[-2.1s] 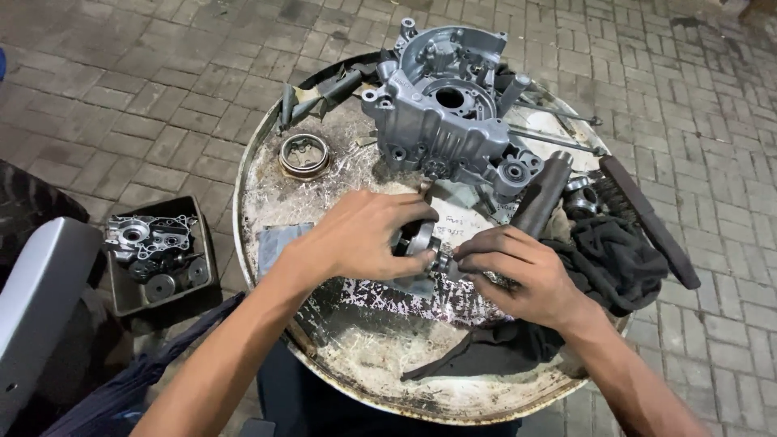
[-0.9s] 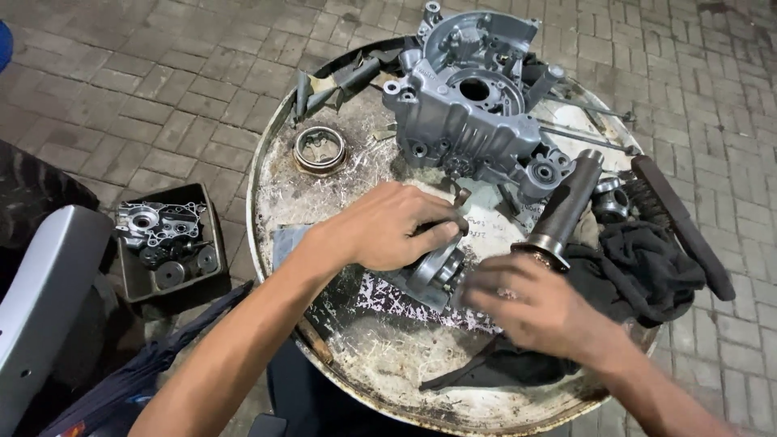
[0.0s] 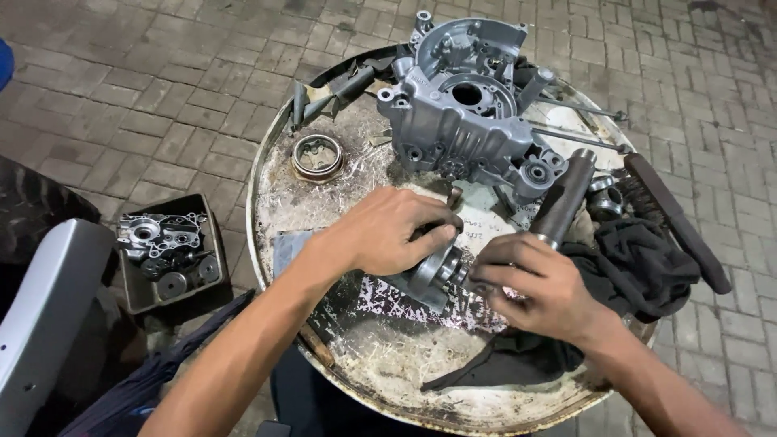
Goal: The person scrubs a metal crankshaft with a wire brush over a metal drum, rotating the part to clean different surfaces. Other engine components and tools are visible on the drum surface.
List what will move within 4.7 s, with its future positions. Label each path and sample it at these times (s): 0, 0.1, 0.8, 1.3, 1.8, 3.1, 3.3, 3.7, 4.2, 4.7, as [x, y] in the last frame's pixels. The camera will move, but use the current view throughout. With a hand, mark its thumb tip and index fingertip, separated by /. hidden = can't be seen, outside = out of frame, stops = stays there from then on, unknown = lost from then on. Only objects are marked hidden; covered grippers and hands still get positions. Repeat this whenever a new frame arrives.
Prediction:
small dark sandpaper piece: [471, 279] [464, 289] [466, 269] [465, 280] [469, 272] [467, 272] [470, 268] [456, 291] [459, 292] [463, 283]
right hand: [483, 283]/[475, 279] [472, 297]/[463, 299] [479, 285]/[471, 276] [480, 294]/[470, 290] [487, 288]/[477, 286] [488, 281]/[467, 278] [485, 279]/[471, 277] [471, 304]/[455, 302] [478, 306]/[458, 304] [477, 297]/[459, 295]

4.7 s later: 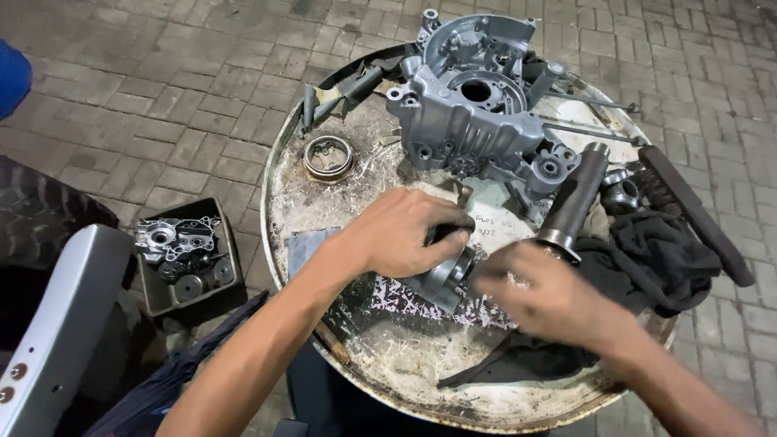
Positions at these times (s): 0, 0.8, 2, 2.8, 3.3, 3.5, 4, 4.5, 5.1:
small dark sandpaper piece: [475, 280] [482, 270] [470, 290] [467, 295] [471, 288] [467, 296] [535, 228] [468, 294] [502, 252]
left hand: [465, 243]/[466, 232] [463, 243]/[465, 230] [450, 272]/[460, 244] [451, 272]/[457, 239] [457, 267]/[462, 235] [457, 265]/[459, 235] [456, 266]/[457, 235] [451, 271]/[458, 238] [440, 287]/[456, 249]
right hand: [490, 294]/[472, 292] [502, 280]/[487, 278] [490, 298]/[474, 302] [492, 301]/[466, 303] [488, 292]/[464, 297] [489, 300]/[471, 306] [538, 233]/[537, 228] [485, 305]/[461, 303] [510, 260]/[502, 255]

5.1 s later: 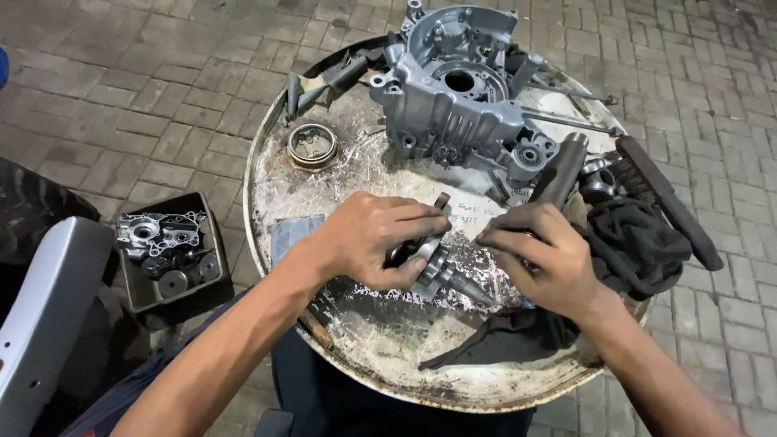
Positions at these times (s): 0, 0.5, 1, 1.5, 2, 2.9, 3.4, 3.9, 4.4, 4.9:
metal crankshaft with bearing: [426, 256] [433, 249] [432, 239] [435, 240] [431, 240] stops
small dark sandpaper piece: [483, 237] [490, 232] [477, 244] [468, 252] [473, 254] [474, 249] [465, 265] [476, 246] [462, 262] [455, 264]
left hand: [422, 270]/[440, 235] [441, 249]/[446, 224] [458, 218]/[461, 211] [458, 216]/[456, 215] [459, 219]/[451, 218] stops
right hand: [491, 244]/[483, 239] [501, 235]/[491, 233] [485, 256]/[480, 247] [482, 262]/[470, 252] [488, 265]/[475, 259] [491, 268]/[479, 264] [489, 280]/[473, 276] [489, 267]/[472, 265] [477, 278]/[464, 275] [472, 278]/[450, 276]

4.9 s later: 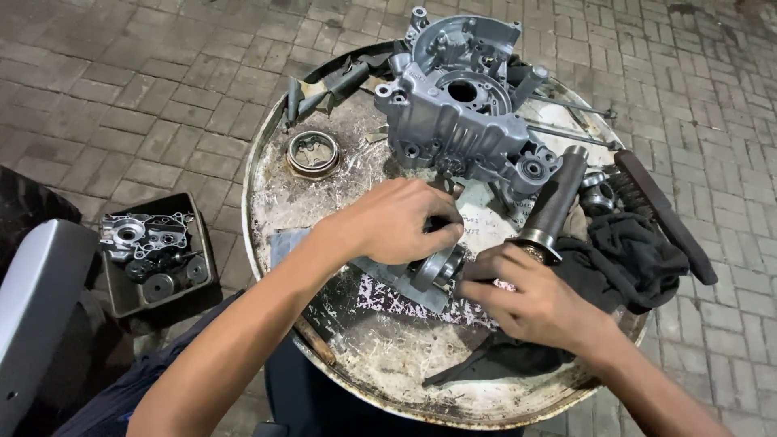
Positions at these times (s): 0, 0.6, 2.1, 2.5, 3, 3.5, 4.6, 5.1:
small dark sandpaper piece: [460, 279] [474, 263] [482, 255] [466, 271] [470, 266] [474, 266] [483, 252] [488, 244]
right hand: [477, 294]/[455, 292] [491, 271]/[468, 268] [492, 273]/[473, 269] [482, 280]/[460, 280] [484, 281]/[460, 280] [487, 281]/[462, 282] [497, 271]/[473, 266] [493, 268]/[470, 264]

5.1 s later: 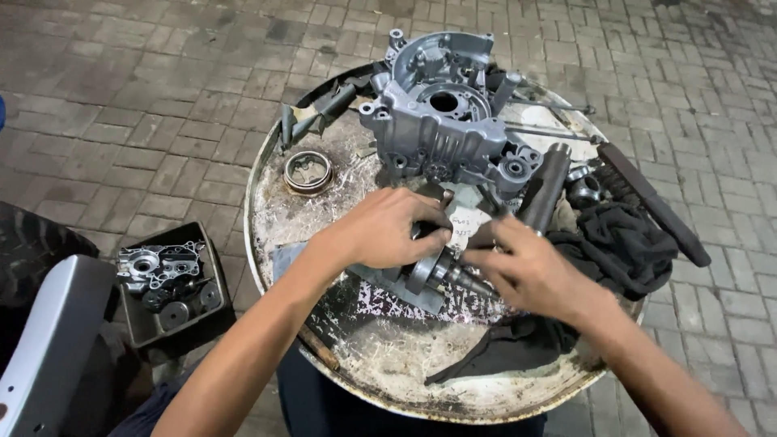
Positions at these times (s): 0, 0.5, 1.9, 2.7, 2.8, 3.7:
small dark sandpaper piece: [476, 243] [484, 240] [463, 247] [461, 255] [461, 250] [469, 238]
left hand: [450, 240]/[446, 231] [445, 243]/[441, 233] [432, 235]/[431, 228] stops
right hand: [483, 265]/[460, 263] [492, 248]/[481, 245] [469, 252]/[458, 240] [468, 259]/[458, 249] [474, 251]/[460, 244] [477, 237]/[468, 228]

